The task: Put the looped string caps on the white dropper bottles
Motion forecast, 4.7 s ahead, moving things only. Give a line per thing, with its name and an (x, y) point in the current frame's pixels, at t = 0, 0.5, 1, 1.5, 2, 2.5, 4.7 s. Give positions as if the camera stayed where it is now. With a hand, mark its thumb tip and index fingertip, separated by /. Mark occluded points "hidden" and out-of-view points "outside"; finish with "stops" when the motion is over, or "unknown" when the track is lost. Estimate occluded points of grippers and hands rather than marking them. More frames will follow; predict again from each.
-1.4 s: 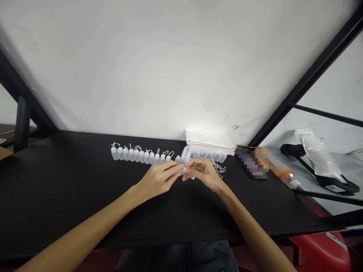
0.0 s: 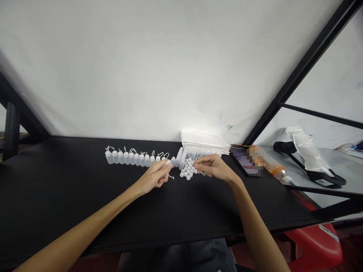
small translucent dropper bottle: (166, 165) (172, 174) (174, 179) (175, 180) (168, 169) (158, 165) (158, 166)
white bottle cap: (188, 178) (188, 179) (184, 172) (181, 176) (174, 165) (163, 163) (164, 166)
left hand: (173, 163)/(165, 172) (174, 173)/(168, 181) (179, 184)/(176, 181) (180, 185)/(173, 183) (174, 168)/(167, 177) (157, 153)/(152, 168) (157, 157)/(150, 172)
right hand: (195, 165)/(192, 167) (189, 176)/(188, 178) (187, 168)/(187, 171) (181, 176)/(179, 176) (176, 167)/(171, 164) (161, 157)/(168, 168) (163, 156)/(166, 172)

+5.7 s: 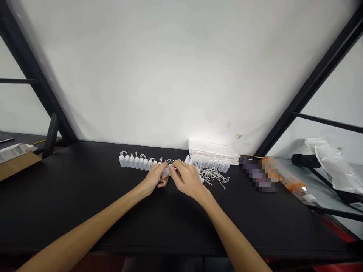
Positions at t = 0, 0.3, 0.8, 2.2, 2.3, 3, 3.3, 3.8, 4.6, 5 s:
white bottle cap: hidden hidden (173, 163) (171, 164) (170, 164) hidden hidden hidden (167, 167) (167, 167)
white string loop: hidden hidden (171, 175) (175, 163) (175, 163) (170, 165) stops
left hand: (169, 162)/(161, 177) (172, 161)/(162, 179) (170, 156)/(174, 171) (173, 163)/(174, 166) (172, 162)/(171, 166) (172, 163)/(171, 169) (172, 163)/(171, 169) (172, 163)/(171, 170) (166, 160)/(166, 171) (166, 160)/(164, 172)
right hand: (172, 168)/(173, 173) (171, 166)/(179, 177) (179, 156)/(178, 161) (180, 157)/(181, 155) (180, 158)/(180, 154) (174, 161)/(173, 163) (174, 162)/(173, 163) (173, 162)/(173, 164) (171, 163)/(168, 164) (172, 163)/(170, 165)

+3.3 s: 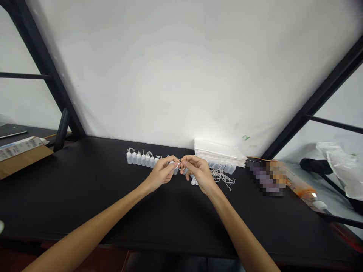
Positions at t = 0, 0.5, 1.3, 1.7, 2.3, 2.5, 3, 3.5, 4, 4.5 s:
small translucent dropper bottle: (170, 165) (171, 166) (172, 167) (172, 167) (159, 172) (133, 171) (118, 160) (125, 159) stops
white bottle cap: hidden hidden (175, 166) (175, 166) (160, 165) (132, 166) (117, 155) (124, 154) stops
white string loop: (179, 164) (178, 164) (179, 166) (179, 166) (145, 157) (137, 155) (119, 150) (126, 150) stops
left hand: (180, 162)/(179, 168) (180, 162)/(179, 169) (174, 159)/(173, 170) (174, 159)/(171, 171) (161, 170)/(162, 172) (136, 171)/(136, 166) (120, 162)/(120, 158) (127, 161)/(127, 154) (129, 160)/(127, 154) (136, 151)/(130, 151)
right hand: (182, 161)/(181, 162) (182, 161)/(181, 163) (179, 162)/(176, 163) (180, 163)/(178, 164) (196, 154)/(193, 158) (206, 156)/(204, 160) (204, 159)/(203, 163) (204, 160)/(202, 165) (205, 159)/(203, 164) (214, 157)/(212, 159)

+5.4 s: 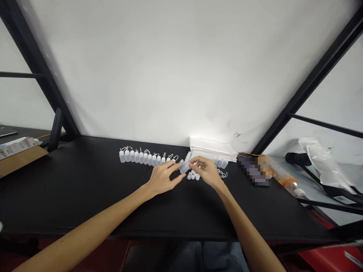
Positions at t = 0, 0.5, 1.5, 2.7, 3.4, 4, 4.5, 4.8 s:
small translucent dropper bottle: (185, 167) (178, 176) (177, 178) (180, 174) stops
white string loop: hidden hidden (210, 167) (191, 172) (190, 179) (190, 173) stops
left hand: (184, 173)/(182, 166) (181, 177)/(181, 176) (180, 178)/(180, 178) (182, 178)/(185, 171) (184, 180)/(186, 174) (181, 175)/(186, 169) (182, 176)/(186, 166) (182, 178)/(188, 167)
right hand: (189, 164)/(189, 165) (210, 160)/(210, 162) (211, 167)/(208, 168) (190, 169)/(190, 169) (188, 172)/(188, 171) (187, 173)/(182, 170) (187, 174)/(181, 171) (187, 176)/(182, 173)

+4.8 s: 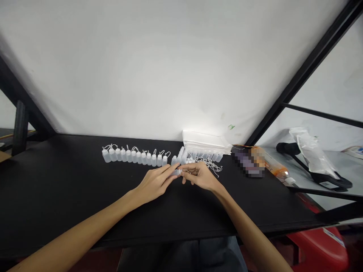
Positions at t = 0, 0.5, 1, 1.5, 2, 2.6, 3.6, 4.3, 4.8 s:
left hand: (175, 176)/(180, 163) (174, 174)/(180, 163) (174, 172)/(179, 171) (174, 169)/(177, 177) (174, 172)/(180, 164) (172, 173)/(177, 172) (174, 173)/(180, 166) stops
right hand: (180, 173)/(175, 170) (180, 174)/(174, 169) (178, 177)/(174, 177) (176, 177)/(176, 185) (178, 171)/(171, 169) (179, 171)/(176, 170) stops

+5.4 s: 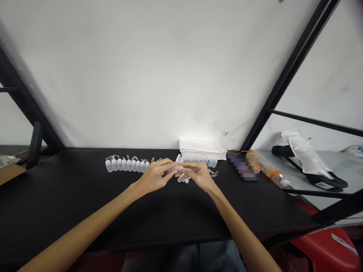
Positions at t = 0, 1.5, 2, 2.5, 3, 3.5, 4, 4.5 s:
left hand: (175, 170)/(182, 165) (176, 173)/(181, 171) (177, 173)/(182, 172) (178, 174)/(181, 177) (177, 173)/(183, 169) (176, 177)/(182, 172) (176, 175)/(181, 169) (175, 174)/(180, 161)
right hand: (181, 170)/(175, 165) (181, 174)/(176, 170) (179, 177)/(175, 172) (179, 177)/(175, 172) (179, 173)/(174, 170) (179, 175)/(176, 172) (182, 171)/(178, 169) (181, 172)/(177, 168)

